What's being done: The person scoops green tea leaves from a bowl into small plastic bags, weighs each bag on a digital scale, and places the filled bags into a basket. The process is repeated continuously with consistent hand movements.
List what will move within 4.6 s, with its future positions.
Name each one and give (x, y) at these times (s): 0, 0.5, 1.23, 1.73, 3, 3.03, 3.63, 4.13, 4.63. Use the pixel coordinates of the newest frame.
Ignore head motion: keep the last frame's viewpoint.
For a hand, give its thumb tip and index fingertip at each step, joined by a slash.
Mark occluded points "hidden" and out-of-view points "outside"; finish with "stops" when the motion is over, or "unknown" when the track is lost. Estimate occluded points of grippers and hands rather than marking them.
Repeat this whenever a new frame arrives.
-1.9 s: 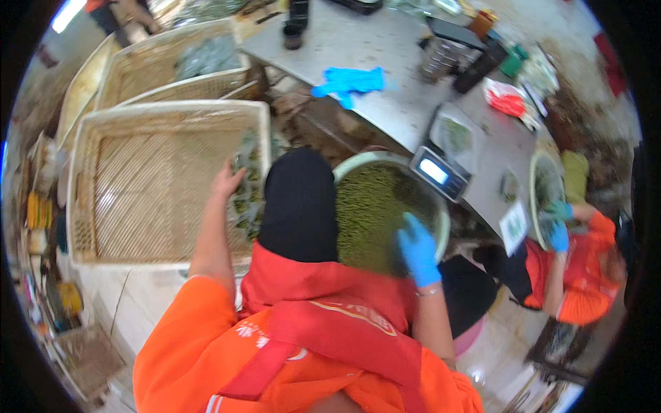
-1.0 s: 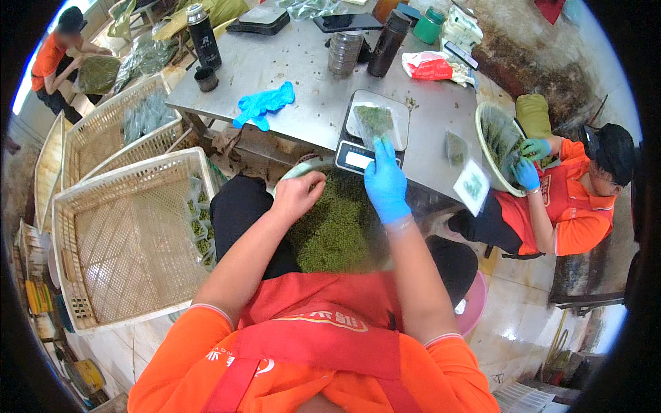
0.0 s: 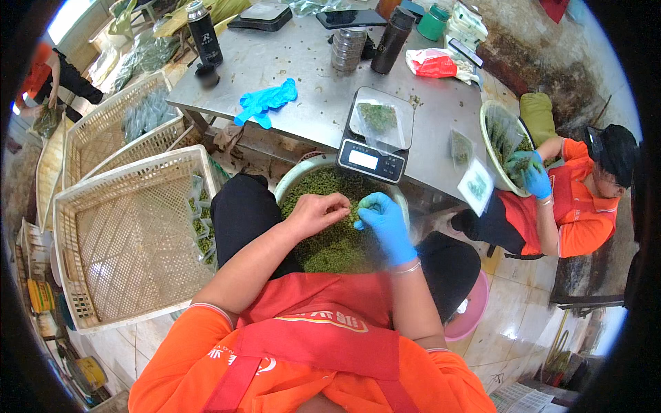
small plastic bag of green leaves: (378, 118) (378, 118) (378, 119) (377, 119) (330, 144) (331, 144) (319, 138) (212, 143) (198, 187)
small plastic bag of green leaves: (461, 148) (461, 148) (461, 148) (461, 148) (461, 148) (461, 148) (463, 151) (387, 121) (392, 124)
left hand: (345, 211)/(346, 204) (339, 203)/(333, 201) (339, 205)/(339, 195) (311, 142)/(310, 136) (317, 167)/(320, 136) (317, 167)/(319, 137) (319, 149)/(301, 135) (206, 149)/(203, 142) (193, 186)/(179, 184)
right hand: (361, 211)/(361, 205) (364, 220)/(365, 207) (370, 160)/(384, 137) (389, 186)/(390, 168) (326, 170)/(321, 159) (326, 170)/(320, 160) (460, 149)/(465, 141) (391, 150)/(391, 134) (364, 223)/(361, 211)

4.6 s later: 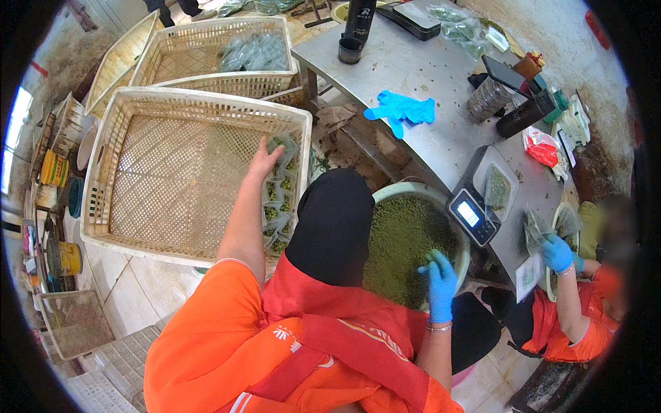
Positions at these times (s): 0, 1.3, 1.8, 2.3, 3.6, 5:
left hand: (278, 146)/(262, 136) (418, 258)/(428, 244) (426, 244)/(434, 231) (427, 253)/(435, 240) (413, 257)/(411, 255) (419, 251)/(415, 251)
right hand: (432, 264)/(434, 252) (471, 226)/(483, 207) (468, 240)/(481, 230) (453, 256)/(459, 248) (427, 259)/(433, 252) (485, 232)/(480, 221)

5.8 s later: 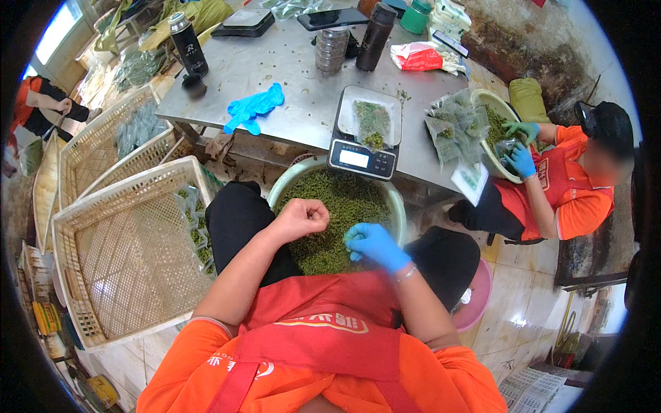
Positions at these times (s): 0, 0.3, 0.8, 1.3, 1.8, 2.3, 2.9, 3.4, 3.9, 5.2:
small plastic bag of green leaves: (372, 121) (372, 121) (371, 115) (319, 146) (322, 149) (302, 145) (155, 190) (180, 197) (172, 194) (172, 194)
small plastic bag of green leaves: hidden hidden hidden hidden hidden (442, 125) (361, 116) stops
left hand: (327, 224)/(326, 224) (330, 221)/(329, 214) (311, 164)/(310, 159) (315, 168)/(307, 143) (309, 170)/(309, 142) (316, 155)/(292, 141) (168, 186)/(156, 184) (184, 199)/(170, 196) (233, 162)/(229, 148) (340, 206)/(346, 180)
right hand: (348, 240)/(345, 236) (381, 168)/(376, 155) (366, 146)/(369, 131) (329, 169)/(324, 158) (318, 175)/(312, 166) (440, 127)/(442, 119) (380, 161)/(381, 142) (361, 228)/(361, 214) (343, 242)/(346, 233) (349, 201)/(349, 193)

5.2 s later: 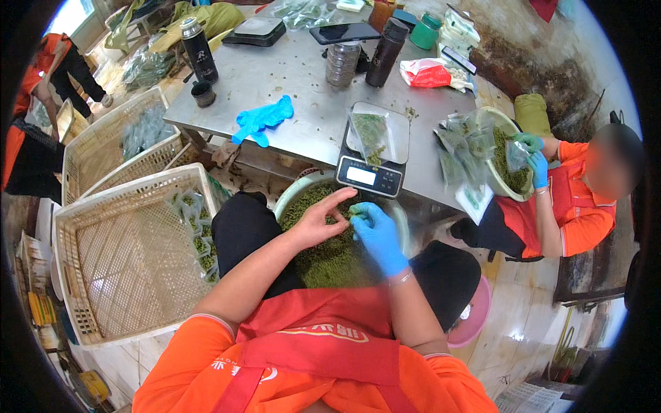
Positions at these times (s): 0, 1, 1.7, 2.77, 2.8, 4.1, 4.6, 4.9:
left hand: (345, 221)/(353, 196) (339, 219)/(337, 210) (341, 209)/(344, 209) (339, 207)/(343, 207) (338, 208)/(343, 207) (331, 201)/(334, 199) (342, 242)/(348, 232) (342, 235)/(345, 233)
right hand: (354, 217)/(355, 209) (373, 173)/(380, 163) (379, 204)/(376, 197) (351, 229)/(346, 224) (351, 228)/(346, 222) (353, 239)/(355, 230) (355, 242)/(354, 239) (370, 229)/(366, 225)

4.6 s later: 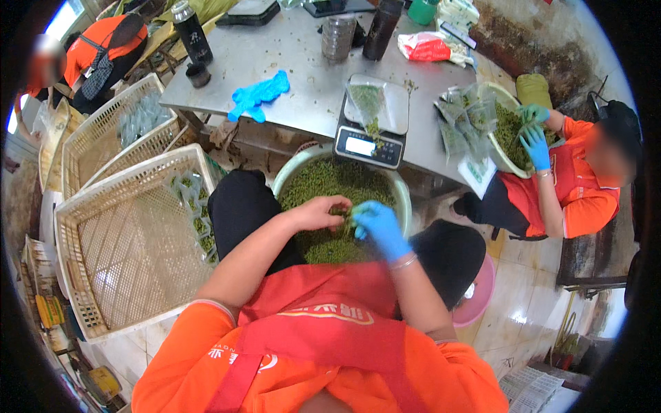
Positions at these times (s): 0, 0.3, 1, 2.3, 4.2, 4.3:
left hand: (344, 216)/(350, 206) (343, 208)/(347, 207) (342, 201)/(345, 198) (342, 182)/(343, 169) (355, 152)/(377, 125) (357, 156)/(377, 128)
right hand: (356, 215)/(355, 213) (372, 201)/(368, 197) (381, 170)/(383, 157) (365, 169)/(368, 167) (375, 183)/(377, 184) (376, 187)/(377, 187)

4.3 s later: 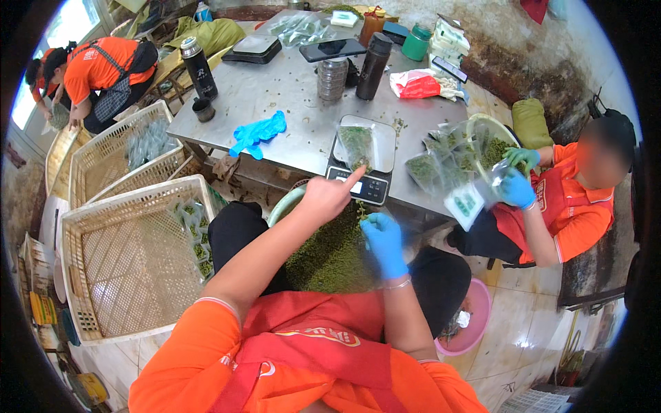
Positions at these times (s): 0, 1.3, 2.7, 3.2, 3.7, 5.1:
small plastic bag of green leaves: (355, 142) (355, 142) (355, 142) (354, 139) (312, 168) (262, 171)
left hand: (345, 193)/(363, 168) (326, 239)/(327, 239) (330, 185)/(338, 172) (306, 182)/(306, 175) (310, 184)/(301, 162) (247, 172)/(257, 169)
right hand: (362, 222)/(363, 222) (366, 207)/(362, 198) (361, 219)/(362, 207) (355, 170)/(356, 153) (317, 186)/(315, 173) (414, 154)/(411, 141)

